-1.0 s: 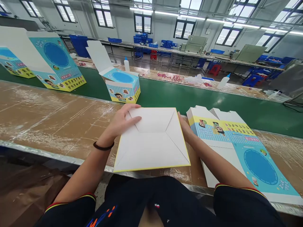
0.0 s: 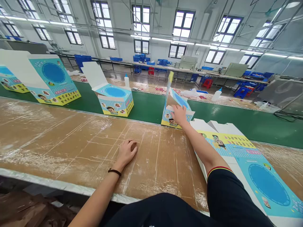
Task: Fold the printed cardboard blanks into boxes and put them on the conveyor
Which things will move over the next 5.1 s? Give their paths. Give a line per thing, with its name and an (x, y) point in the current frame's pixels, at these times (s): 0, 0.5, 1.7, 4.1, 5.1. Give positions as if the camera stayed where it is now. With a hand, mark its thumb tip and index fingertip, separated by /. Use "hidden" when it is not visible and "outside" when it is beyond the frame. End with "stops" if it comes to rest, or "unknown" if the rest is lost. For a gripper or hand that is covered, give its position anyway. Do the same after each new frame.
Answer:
blue and yellow printed cardboard box: (176, 110) (175, 108) (157, 109) (107, 100) (107, 100)
blue and yellow printed cardboard box: (241, 163) (241, 163) (241, 163) (227, 140) (166, 125)
left hand: (135, 146)/(136, 145) (134, 147)/(135, 146) (134, 147)/(135, 145) (184, 133)/(182, 125) (92, 90)/(84, 88)
right hand: (172, 112)/(170, 107) (183, 101)/(187, 100) (171, 112)/(171, 104) (261, 130)/(260, 130) unknown

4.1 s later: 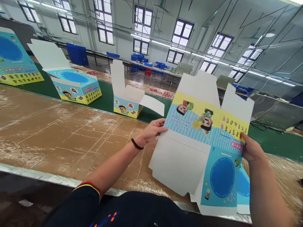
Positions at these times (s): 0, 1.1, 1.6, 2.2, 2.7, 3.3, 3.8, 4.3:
blue and yellow printed cardboard box: (206, 139) (157, 118) (105, 123) (152, 119) (142, 142) (136, 141) (135, 141) (134, 144)
left hand: (170, 130)/(169, 124) (84, 80)/(75, 78) (111, 97)/(123, 88) (126, 95)/(135, 82) (134, 108)/(140, 101) (131, 124)/(125, 110) (128, 121)/(125, 112) (131, 127)/(129, 123)

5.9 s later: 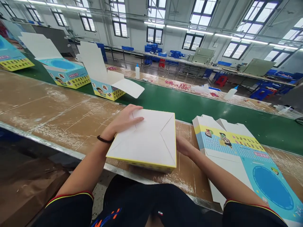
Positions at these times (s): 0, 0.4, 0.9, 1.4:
blue and yellow printed cardboard box: (146, 139) (167, 125) (183, 97) (162, 96)
left hand: (143, 118)/(142, 110) (128, 110)/(126, 106) (138, 130)/(140, 129) (138, 131)/(140, 130)
right hand: (169, 130)/(165, 137) (185, 104)/(189, 97) (168, 98)/(163, 95) (161, 97)/(167, 87)

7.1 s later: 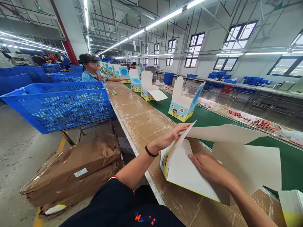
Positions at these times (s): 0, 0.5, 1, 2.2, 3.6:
blue and yellow printed cardboard box: (204, 165) (201, 164) (191, 156) (186, 148) (185, 143)
left hand: (178, 135)/(195, 126) (198, 143)/(194, 123) (193, 134)/(188, 122) (183, 133)/(183, 127) (178, 121)/(178, 114)
right hand: (188, 154)/(194, 170) (186, 153)/(191, 164) (182, 148)/(183, 154) (196, 135)/(196, 128) (225, 136)/(222, 138)

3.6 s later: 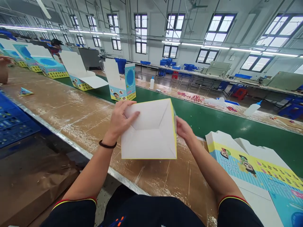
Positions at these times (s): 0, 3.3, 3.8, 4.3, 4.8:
blue and yellow printed cardboard box: (149, 129) hidden hidden (155, 100) (155, 100)
blue and yellow printed cardboard box: (256, 180) (162, 113) (175, 118) (182, 117) (176, 143)
right hand: (176, 112)/(175, 115) (180, 134)/(175, 134) unknown

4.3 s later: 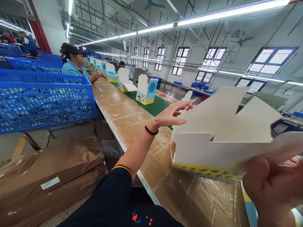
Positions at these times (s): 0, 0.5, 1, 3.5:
blue and yellow printed cardboard box: (220, 142) (200, 168) (196, 159) (184, 161)
left hand: (189, 123)/(197, 105) (195, 137)/(197, 126) (192, 145)/(188, 129) (181, 138)/(182, 132)

